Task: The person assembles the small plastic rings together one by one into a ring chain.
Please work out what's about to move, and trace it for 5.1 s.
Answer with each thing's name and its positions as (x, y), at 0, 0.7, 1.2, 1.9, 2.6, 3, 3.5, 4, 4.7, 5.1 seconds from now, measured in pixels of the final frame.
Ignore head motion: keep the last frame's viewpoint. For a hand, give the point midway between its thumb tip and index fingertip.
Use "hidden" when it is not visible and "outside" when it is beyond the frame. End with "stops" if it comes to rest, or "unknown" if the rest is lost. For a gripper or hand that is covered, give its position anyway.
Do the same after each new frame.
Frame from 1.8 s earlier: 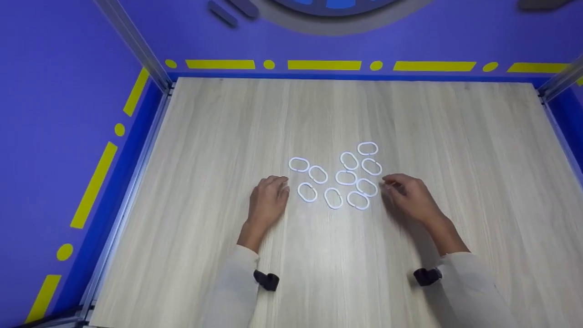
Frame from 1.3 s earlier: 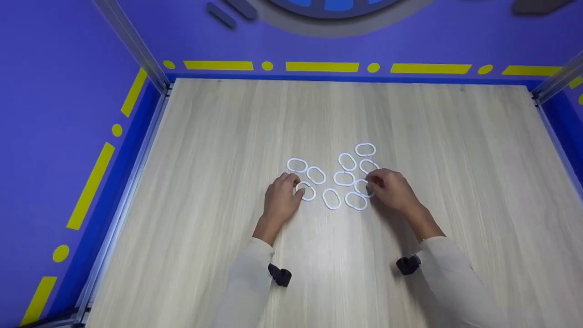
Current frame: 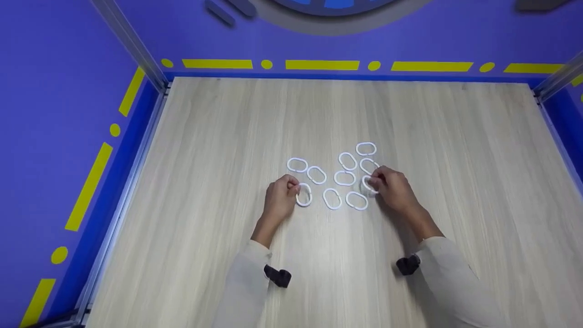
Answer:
white oval plastic ring: (303, 194) (306, 194) (316, 195) (320, 197) (313, 211) (314, 217) (299, 207) stops
white oval plastic ring: (370, 185) (360, 182) (338, 188) (327, 189) (331, 201) (330, 203) (311, 190) stops
left hand: (302, 189) (305, 189) (315, 190) (319, 191) (326, 203) (324, 208) (308, 198) stops
right hand: (374, 183) (365, 181) (345, 189) (336, 195) (332, 199) (336, 197) (365, 188) (362, 199) (364, 196) (365, 195)

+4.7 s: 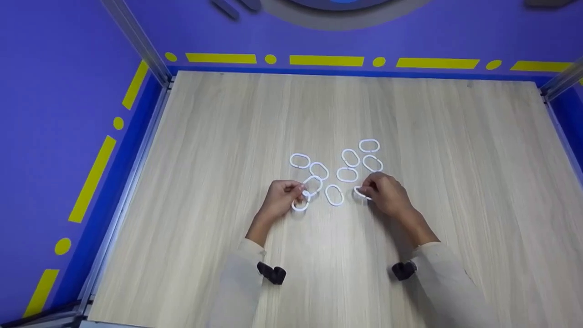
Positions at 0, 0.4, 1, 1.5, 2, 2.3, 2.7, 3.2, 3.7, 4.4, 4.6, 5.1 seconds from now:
white oval plastic ring: (312, 186) (313, 185) (316, 185) (321, 190) (315, 205) (320, 211) (322, 209) (321, 211) (314, 208) (300, 199) stops
white oval plastic ring: (363, 193) (367, 191) (335, 190) (331, 190) (332, 204) (335, 205) (334, 203) (332, 202) (327, 200) (312, 189) stops
white oval plastic ring: (334, 195) (334, 195) (334, 195) (334, 195) (334, 195) (334, 195) (334, 195) hidden hidden (332, 196) (329, 196) (323, 203)
left hand: (309, 192) (309, 193) (312, 193) (316, 198) (309, 204) (327, 196) (337, 208) (334, 206) (327, 205) (313, 197) stops
right hand: (366, 193) (367, 192) (343, 191) (338, 194) (334, 203) (333, 201) (338, 196) (333, 198) (335, 192) (340, 203) (337, 202) (329, 202)

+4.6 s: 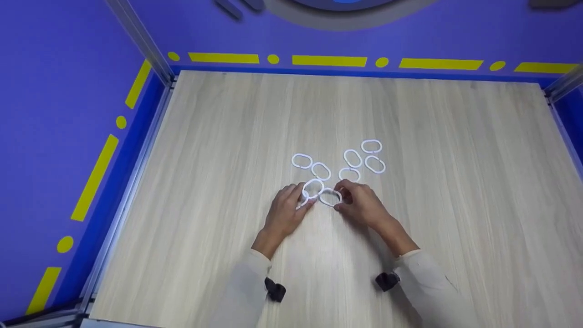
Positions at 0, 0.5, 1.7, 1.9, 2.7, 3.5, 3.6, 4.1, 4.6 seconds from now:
white oval plastic ring: (313, 189) (315, 189) (313, 198) (314, 201) (320, 204) (320, 205) hidden hidden hidden
white oval plastic ring: (321, 170) (321, 170) (321, 170) (321, 170) (321, 170) (321, 171) (321, 171) (323, 180) (334, 180)
left hand: (315, 197) (315, 198) (314, 204) (314, 205) (330, 205) stops
right hand: (338, 203) (331, 203) (335, 195) (337, 197) (339, 197) (327, 176) (326, 177) (330, 182) (338, 180)

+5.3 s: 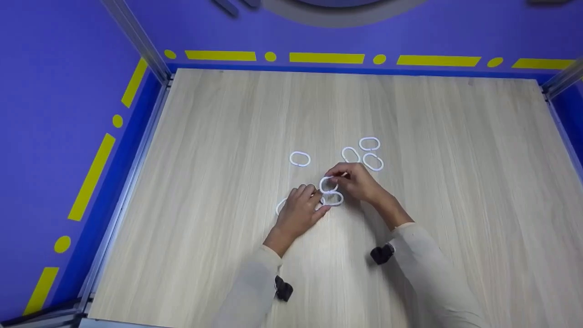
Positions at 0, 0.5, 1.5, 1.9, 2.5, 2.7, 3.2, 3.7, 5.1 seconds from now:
white oval plastic ring: (282, 208) (283, 207) (281, 209) (288, 204) (278, 199) (277, 199) (278, 199) (277, 198) (260, 198)
white oval plastic ring: hidden hidden hidden (295, 193) (287, 193) (287, 193) (289, 193) (287, 194) (270, 193)
white oval plastic ring: (332, 199) (332, 199) (325, 202) (330, 209) (319, 204) (318, 203) (318, 202) (317, 203) (298, 197)
white oval plastic ring: (329, 185) (332, 188) (342, 202) (342, 204) (336, 202) (335, 202) (337, 201) (335, 201) (315, 199)
white oval plastic ring: (300, 159) (300, 159) (300, 159) (300, 159) (300, 159) (300, 159) (300, 159) (303, 161) (332, 187)
left hand: (328, 204) (328, 204) (330, 197) (347, 205) (334, 205) (333, 205) (334, 204) (333, 205) (313, 196)
right hand: (332, 182) (335, 187) (344, 199) (345, 200) (341, 201) (341, 201) (324, 169) (311, 168) (340, 189)

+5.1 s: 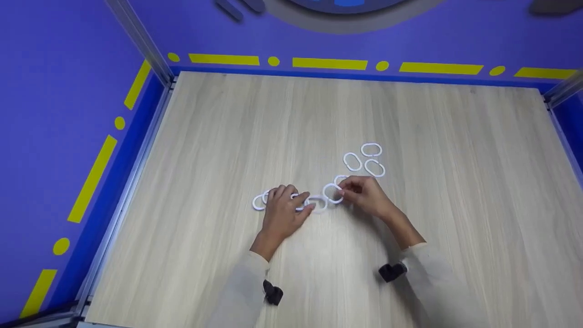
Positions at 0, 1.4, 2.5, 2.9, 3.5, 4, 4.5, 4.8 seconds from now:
white oval plastic ring: hidden hidden (283, 218) (288, 204) stops
white oval plastic ring: (333, 193) (324, 198) (327, 206) (332, 203) (332, 204) (330, 201) (326, 197) (326, 197)
left hand: (315, 201) (309, 200) (336, 201) (331, 206) (331, 210) (329, 209) stops
right hand: (341, 195) (332, 202) (333, 201) (333, 199) (331, 197) (353, 180) (349, 186) (349, 187)

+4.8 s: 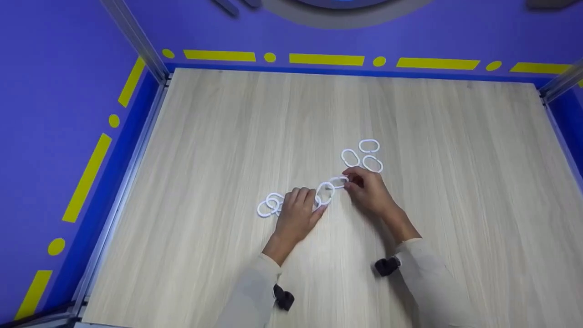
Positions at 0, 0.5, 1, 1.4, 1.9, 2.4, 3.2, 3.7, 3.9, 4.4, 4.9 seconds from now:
white oval plastic ring: (314, 203) (315, 203) (315, 203) (315, 204) (303, 196) (291, 189) stops
white oval plastic ring: (338, 182) (345, 197) (339, 198) (341, 190) (338, 194) stops
white oval plastic ring: (373, 164) (373, 164) (373, 164) (373, 164) (373, 164) (373, 164) (373, 165) (373, 165) (375, 164) (373, 177) (352, 190)
left hand: (324, 202) (324, 201) (324, 203) (325, 205) (328, 199) (337, 199) stops
right hand: (347, 183) (347, 192) (341, 200) (347, 187) (347, 199) (348, 199) (379, 173) (378, 169) (381, 170) (374, 174) (353, 184)

